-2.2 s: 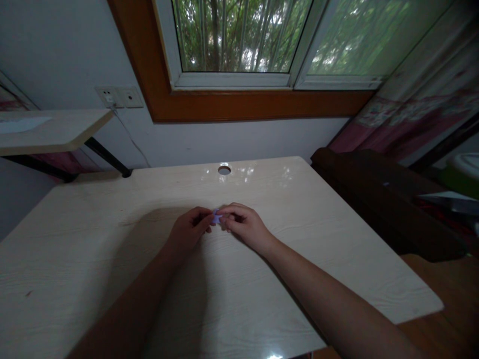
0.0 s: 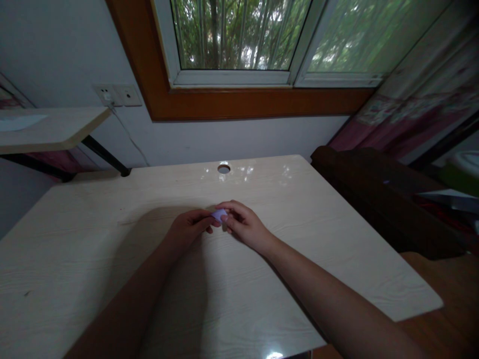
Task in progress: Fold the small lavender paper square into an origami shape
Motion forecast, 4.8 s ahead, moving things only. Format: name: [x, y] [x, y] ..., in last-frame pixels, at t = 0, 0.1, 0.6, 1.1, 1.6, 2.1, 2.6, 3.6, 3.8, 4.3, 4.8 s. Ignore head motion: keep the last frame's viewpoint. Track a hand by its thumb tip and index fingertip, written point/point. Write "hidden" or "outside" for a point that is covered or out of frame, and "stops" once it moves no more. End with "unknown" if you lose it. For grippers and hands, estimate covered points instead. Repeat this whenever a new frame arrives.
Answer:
right hand: [222, 217]/[216, 209] [222, 217]/[216, 209] [221, 217]/[214, 209] [221, 217]/[215, 209] [221, 217]/[215, 209] [220, 221]/[212, 212] [222, 217]/[221, 206] [220, 220]/[219, 217] [217, 225]/[218, 220] stops

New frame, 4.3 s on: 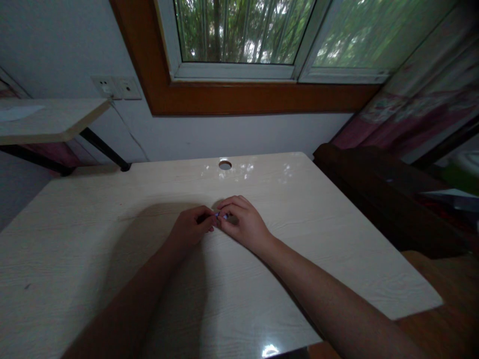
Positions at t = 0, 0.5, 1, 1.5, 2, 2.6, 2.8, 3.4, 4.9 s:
left hand: [215, 219]/[216, 223] [215, 217]/[217, 211] [215, 215]/[216, 214] [215, 213]/[214, 219] [210, 213]/[210, 218] [216, 216]/[214, 222] [216, 216]/[214, 222] [212, 213]/[212, 218] [218, 218]/[217, 208]
right hand: [218, 220]/[220, 220] [220, 220]/[219, 220] [221, 219]/[219, 219] [219, 220]/[219, 220] [219, 222]/[218, 223] [222, 219]/[217, 219] [223, 220]/[217, 218] [226, 223]/[221, 221] [223, 213]/[224, 211]

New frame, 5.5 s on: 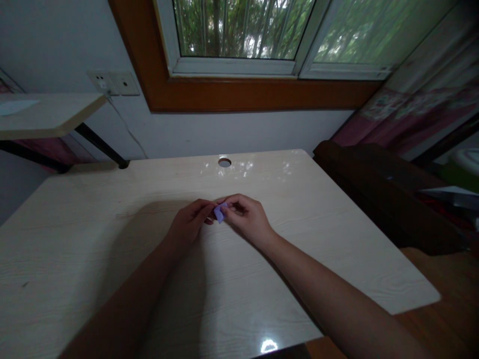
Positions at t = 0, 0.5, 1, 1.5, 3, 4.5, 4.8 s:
left hand: [213, 207]/[216, 209] [216, 213]/[216, 212] [219, 216]/[217, 209] [218, 213]/[215, 212] [216, 211]/[209, 203] [216, 211]/[215, 208] [218, 215]/[213, 204]

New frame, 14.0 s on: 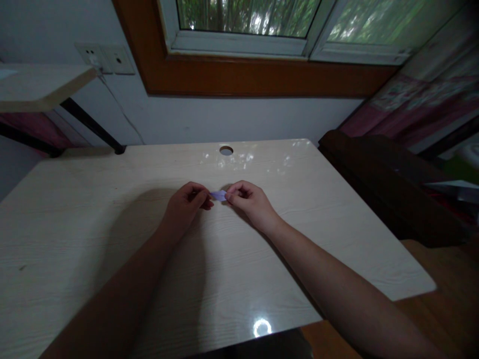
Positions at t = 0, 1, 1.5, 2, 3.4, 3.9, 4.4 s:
left hand: [209, 191]/[207, 194] [215, 197]/[210, 197] [221, 206]/[216, 197] [218, 199]/[211, 199] [218, 198]/[212, 198] [220, 201]/[214, 198] [220, 200]/[216, 200]

